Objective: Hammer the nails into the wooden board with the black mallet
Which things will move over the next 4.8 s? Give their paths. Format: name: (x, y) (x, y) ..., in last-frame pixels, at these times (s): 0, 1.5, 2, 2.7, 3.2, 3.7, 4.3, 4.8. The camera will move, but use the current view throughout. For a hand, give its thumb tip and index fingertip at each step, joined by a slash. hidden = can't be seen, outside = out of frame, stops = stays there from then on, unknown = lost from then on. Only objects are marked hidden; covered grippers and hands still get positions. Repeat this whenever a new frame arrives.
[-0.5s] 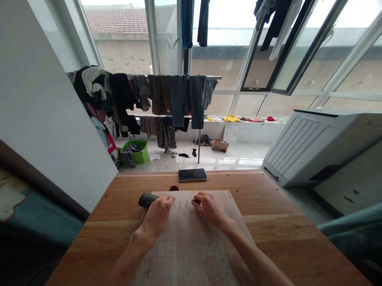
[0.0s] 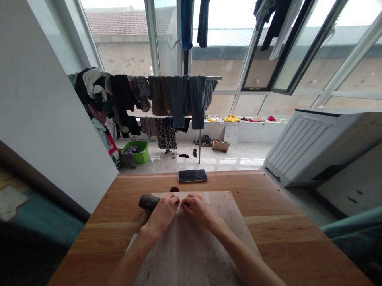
black mallet with white handle: (141, 222) (141, 222) (141, 222) (141, 222) (148, 255) (117, 277) (124, 284) (126, 275)
wooden board: (192, 238) (192, 238) (192, 238) (192, 238) (192, 260) (194, 250) stops
steel nail: hidden (193, 240) (193, 240) (193, 240) (193, 240) (179, 226) (165, 212) (166, 212)
left hand: (177, 201)/(180, 207) outside/(147, 273) outside/(115, 279) outside/(89, 280) outside/(138, 274) outside outside outside
right hand: (183, 204)/(182, 208) (222, 265)/(220, 240) (216, 257)/(217, 231) (191, 279)/(188, 249) (227, 256)/(224, 251) (176, 254)/(175, 256) (166, 214)/(161, 213) (167, 213)/(160, 203)

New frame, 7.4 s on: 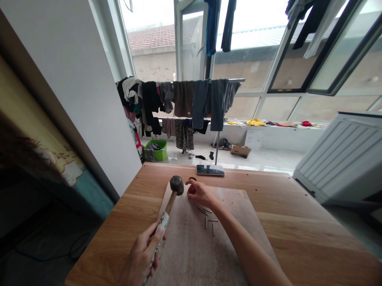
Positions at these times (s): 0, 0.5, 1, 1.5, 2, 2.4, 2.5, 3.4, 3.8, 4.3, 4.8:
black mallet with white handle: (167, 214) (173, 211) (179, 211) (171, 210) (171, 210) (172, 211) (173, 211) (183, 212) (183, 211) (178, 211) (177, 212)
steel nail: (208, 211) (208, 211) (208, 211) (208, 211) (208, 211) (208, 211) (208, 211) (208, 211) (208, 211) (205, 201) (201, 194)
steel nail: hidden hidden (201, 210) (198, 202) (195, 194) stops
left hand: (165, 226)/(166, 235) (172, 223)/(173, 232) (178, 222)/(177, 234) (172, 221)/(170, 228) (172, 222)/(171, 229) (172, 223)/(171, 230) (172, 223)/(171, 230) (183, 223)/(182, 235) (181, 223)/(181, 234) (177, 224)/(177, 230) (175, 224)/(175, 232)
right hand: (190, 196)/(185, 187) (189, 196)/(185, 187) (203, 201)/(198, 192) (198, 211)/(192, 202) (196, 196)/(191, 195) (197, 196)/(192, 195) (197, 196)/(192, 195) (195, 198)/(190, 184) (208, 196)/(203, 190) (211, 205)/(205, 202) (208, 197)/(202, 197)

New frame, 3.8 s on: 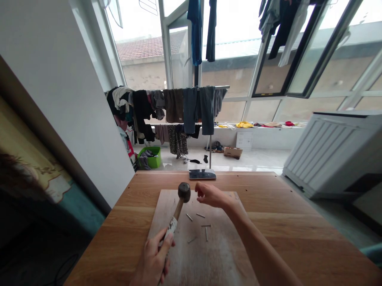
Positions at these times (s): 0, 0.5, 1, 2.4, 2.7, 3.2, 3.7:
black mallet with white handle: (175, 219) (170, 219) (169, 221) (182, 219) (180, 218) (165, 218) (166, 218)
steel nail: (201, 215) (198, 207) (194, 200) (193, 201) (193, 202) hidden hidden
left hand: (173, 231)/(174, 243) (169, 233)/(170, 240) (166, 234)/(168, 242) (181, 229)/(181, 239) (177, 229)/(178, 240) (164, 230)/(166, 241) (165, 231)/(167, 240)
right hand: (200, 201)/(195, 195) (203, 210)/(198, 207) (200, 202)/(195, 203) (195, 203)/(192, 191) (198, 201)/(197, 195) (184, 221)/(186, 222) (196, 217)/(192, 219)

